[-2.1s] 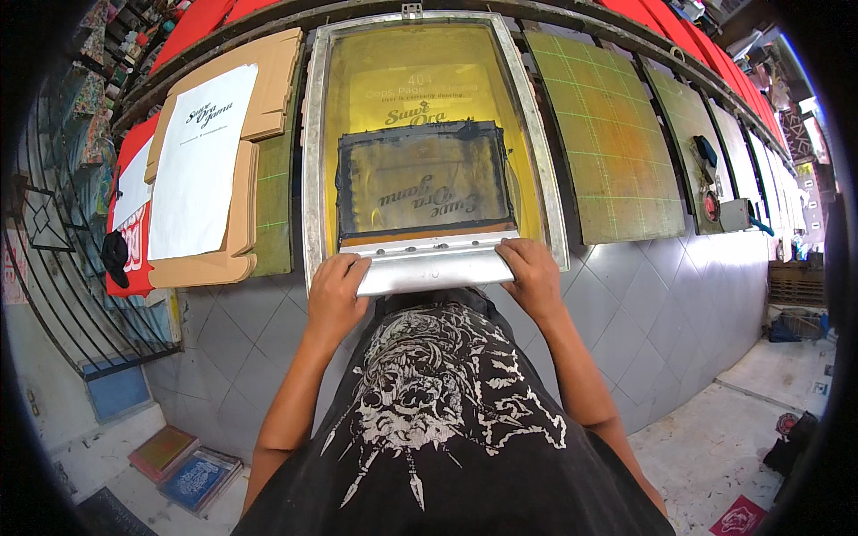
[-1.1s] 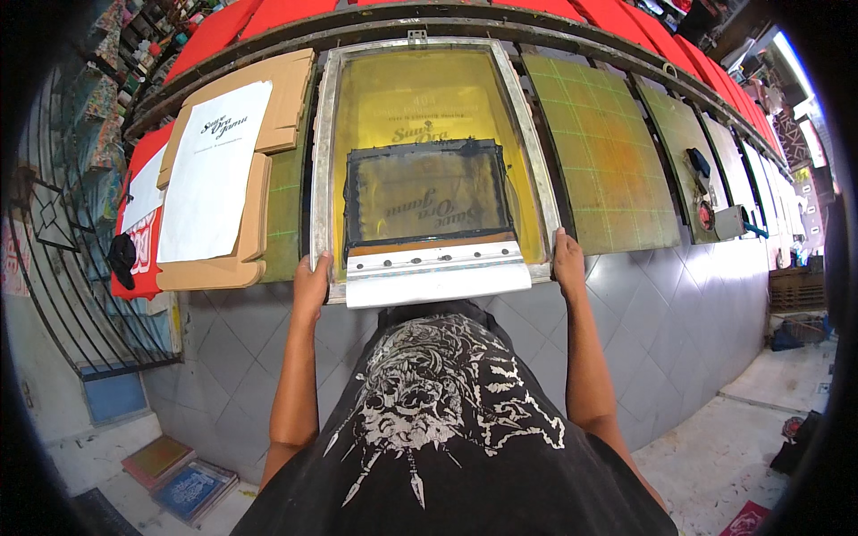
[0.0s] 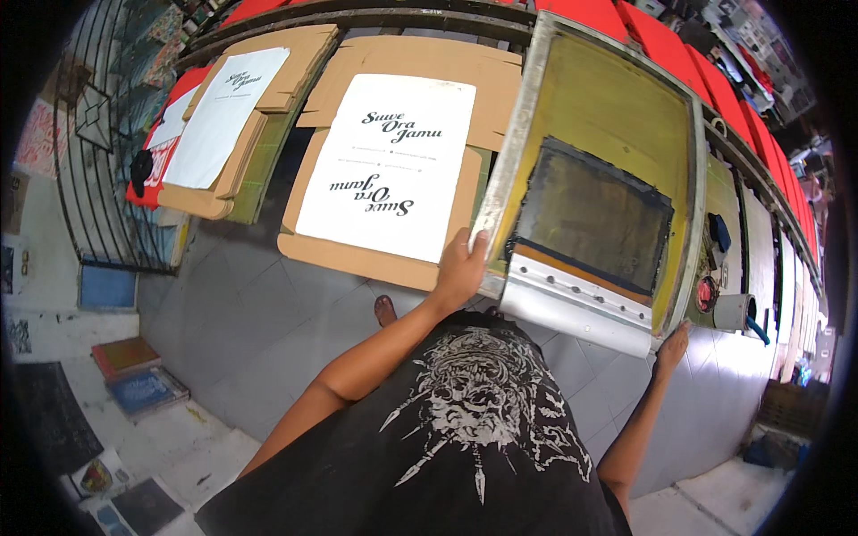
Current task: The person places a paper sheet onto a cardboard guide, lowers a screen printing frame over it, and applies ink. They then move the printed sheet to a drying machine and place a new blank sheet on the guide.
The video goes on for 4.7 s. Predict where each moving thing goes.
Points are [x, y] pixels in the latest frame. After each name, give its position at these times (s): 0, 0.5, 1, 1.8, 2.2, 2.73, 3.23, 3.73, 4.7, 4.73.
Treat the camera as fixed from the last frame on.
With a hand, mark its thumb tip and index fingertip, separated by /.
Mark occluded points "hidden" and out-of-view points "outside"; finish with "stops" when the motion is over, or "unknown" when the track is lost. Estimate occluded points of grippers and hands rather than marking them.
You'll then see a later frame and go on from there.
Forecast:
aluminum screen printing frame with yellow mesh: [603, 181] [616, 179] [609, 178] [625, 174] stops
white sheet with two Suwe Ora Jamu logos: [389, 161] [389, 161] [389, 161] [389, 161] [389, 161] [389, 161] [390, 160] [395, 162] [341, 127] [339, 131]
left hand: [482, 233]/[477, 237] [526, 229]/[516, 241] [525, 231]/[511, 239] [488, 316]/[481, 300] [363, 403]/[366, 405] [285, 332]/[287, 331] [315, 209]/[306, 188] [315, 189]/[321, 183] [179, 221]/[216, 205] [180, 241]/[220, 222]
right hand: [683, 322]/[675, 320] [683, 298]/[675, 299] [677, 295]/[674, 292] [682, 325]/[681, 318] [608, 372]/[601, 373] [488, 362]/[491, 362] [459, 239]/[477, 231] [473, 223]/[476, 223] [442, 271]/[439, 253] [439, 286]/[437, 268]

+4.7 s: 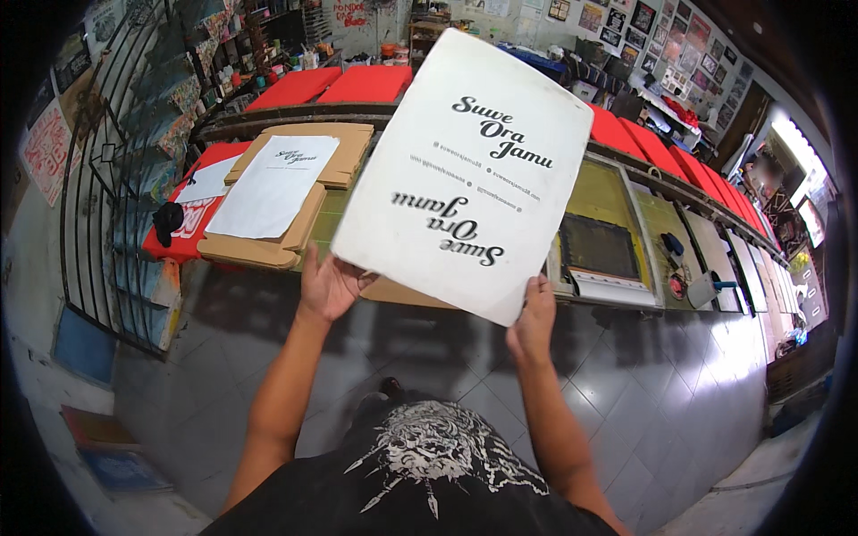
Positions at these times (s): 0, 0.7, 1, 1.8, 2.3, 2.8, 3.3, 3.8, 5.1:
white sheet with two Suwe Ora Jamu logos: [472, 177] [486, 300] [488, 351] [655, 353] [660, 432] [635, 472] [630, 511] [662, 486] [739, 345]
left hand: [326, 234]/[368, 228] [347, 258]/[355, 236] [393, 270]/[391, 244] [483, 141]/[477, 122] [604, 389]/[628, 421] [592, 408]/[602, 441] [521, 388]/[508, 395] [558, 411]/[547, 413] [717, 357]/[716, 358]
right hand: [533, 276]/[526, 268] [583, 431]/[566, 418] [540, 456]/[532, 431] [623, 480]/[622, 457] [612, 512]/[605, 490] outside/[568, 522] outside [645, 508]/[638, 506] [730, 377]/[721, 379]

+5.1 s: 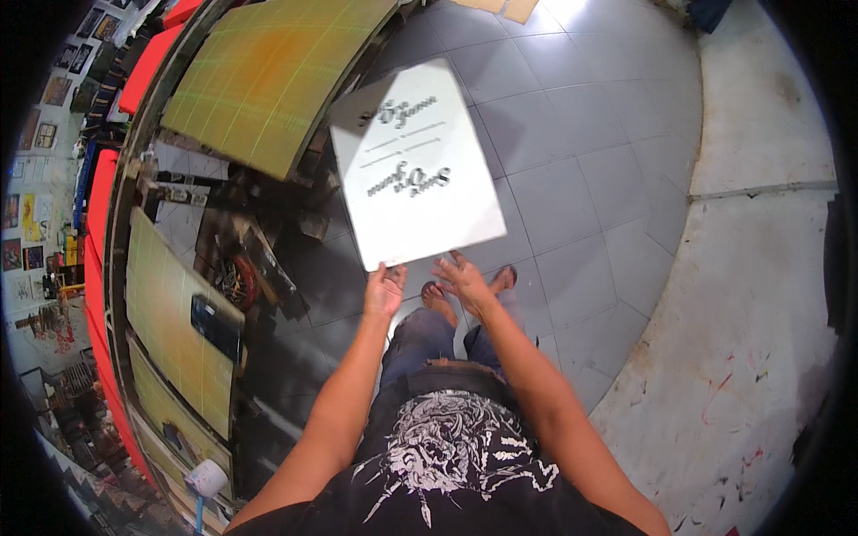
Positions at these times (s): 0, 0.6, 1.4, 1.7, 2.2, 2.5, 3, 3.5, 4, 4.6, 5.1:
white sheet with two Suwe Ora Jamu logos: [409, 154] [310, 96] [263, 85] stops
stack of sheets with black electrical label print: hidden hidden [280, 113] [278, 112] [272, 115] [277, 111] [275, 115] [267, 118] [258, 124] [262, 121] [278, 115]
left hand: [379, 263]/[385, 259] [283, 138]/[292, 132] [244, 158]/[252, 158] [266, 148]/[266, 152] [264, 148]/[266, 148] [268, 150]/[269, 152] [269, 121]/[250, 115] [266, 148]/[255, 144] [257, 148]/[254, 148] [263, 143]/[264, 143] [281, 136]/[281, 137]
right hand: [445, 265]/[443, 263] [499, 255]/[507, 237] [490, 228]/[499, 209] [491, 221]/[499, 205] [439, 115]/[438, 107] [376, 106]/[373, 105] [300, 109]/[299, 113] [297, 103]/[296, 102] [293, 100]/[290, 97] [294, 95]/[291, 94] [299, 126]/[295, 125]

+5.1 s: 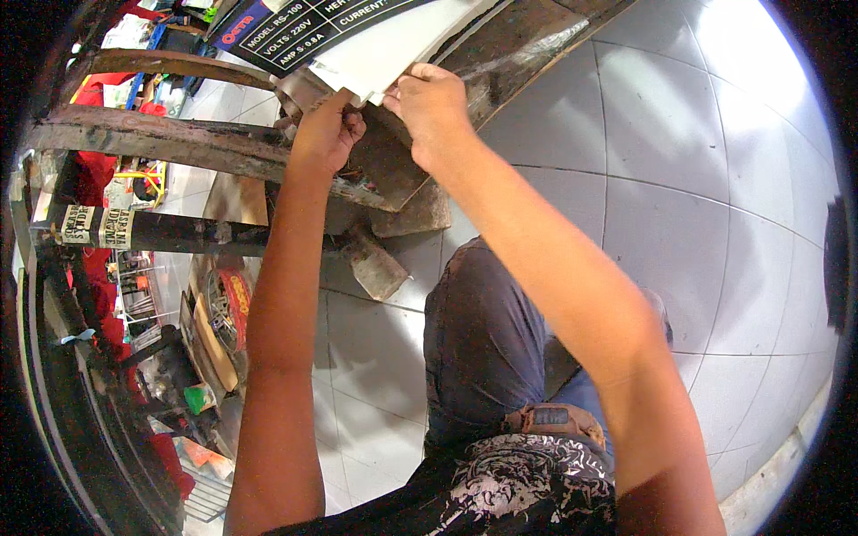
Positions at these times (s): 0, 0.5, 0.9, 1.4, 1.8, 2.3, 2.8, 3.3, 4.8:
blank white sheet: hidden hidden [381, 80] [399, 74] [461, 78] [679, 260] [765, 460] hidden outside
stack of sheets with black electrical label print: [342, 29] [343, 22] [330, 12] [325, 8] [316, 10] [331, 23] [451, 9] [451, 9] hidden
left hand: [347, 88]/[346, 90] [359, 77]/[323, 20] [341, 59]/[341, 41] [327, 53]/[322, 45] [299, 66]/[295, 58] [311, 106]/[299, 79] [790, 411]/[786, 360] unknown
right hand: [400, 77]/[388, 72] [394, 82]/[386, 75] [395, 34]/[402, 36] [431, 44]/[435, 46] [526, 75]/[520, 71] [741, 409]/[743, 383] [699, 520]/[705, 512] unknown

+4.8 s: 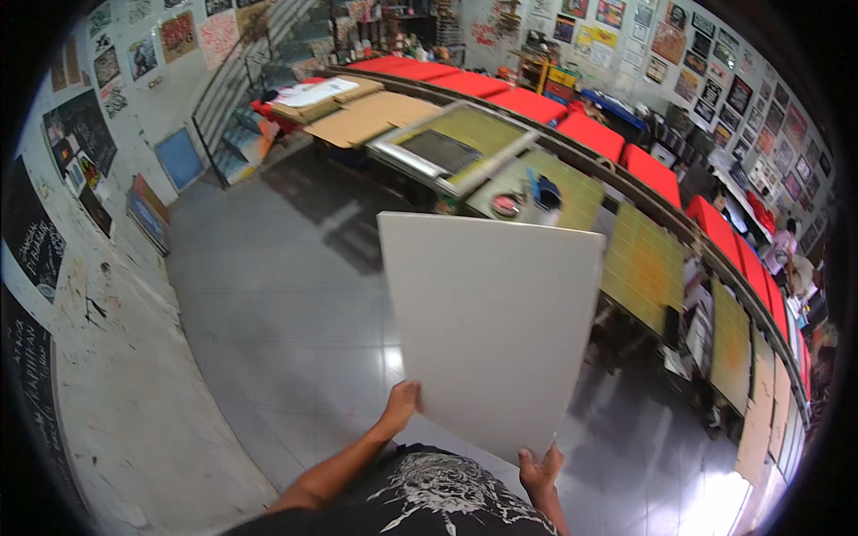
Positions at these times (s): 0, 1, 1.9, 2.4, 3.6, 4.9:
blank white sheet: [485, 322] [193, 190] [350, 119] [358, 122] stops
left hand: [411, 381]/[415, 390] [202, 258]/[190, 259] [316, 131]/[320, 125] stops
right hand: [509, 451]/[523, 436] [243, 201]/[244, 176] [335, 149]/[353, 140] [338, 148]/[350, 143] [351, 151]/[363, 142] [353, 157]/[366, 148]

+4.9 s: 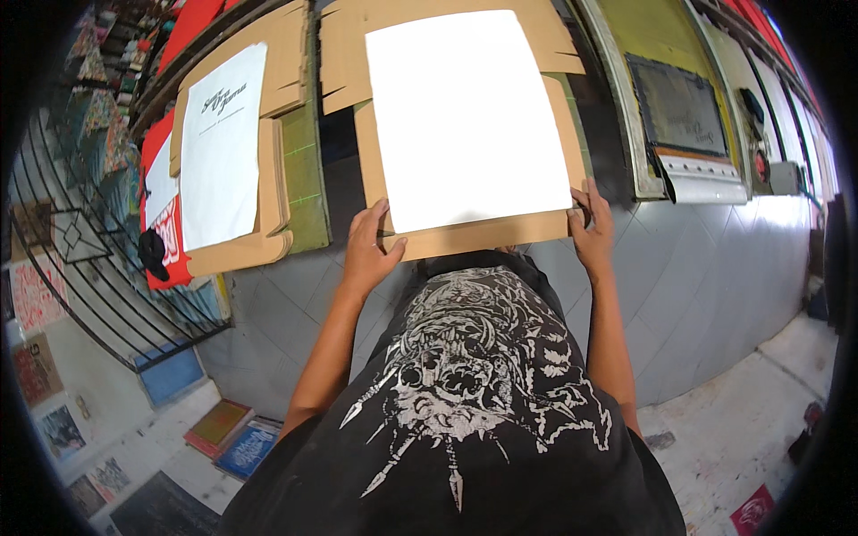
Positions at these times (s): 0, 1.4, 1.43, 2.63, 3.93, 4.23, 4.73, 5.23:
left hand: [401, 239]/[385, 201] [391, 237]/[383, 209] [392, 237]/[381, 207] [425, 238]/[401, 206] [410, 246]/[387, 213] [403, 240]/[383, 210] [394, 235]/[371, 205] [379, 236]/[355, 210]
right hand: [575, 212]/[589, 178] [563, 213]/[582, 181] [563, 214]/[581, 181] [587, 210]/[600, 186] [569, 215]/[584, 185] [572, 217]/[585, 183] [570, 210]/[580, 175] [554, 212]/[569, 180]

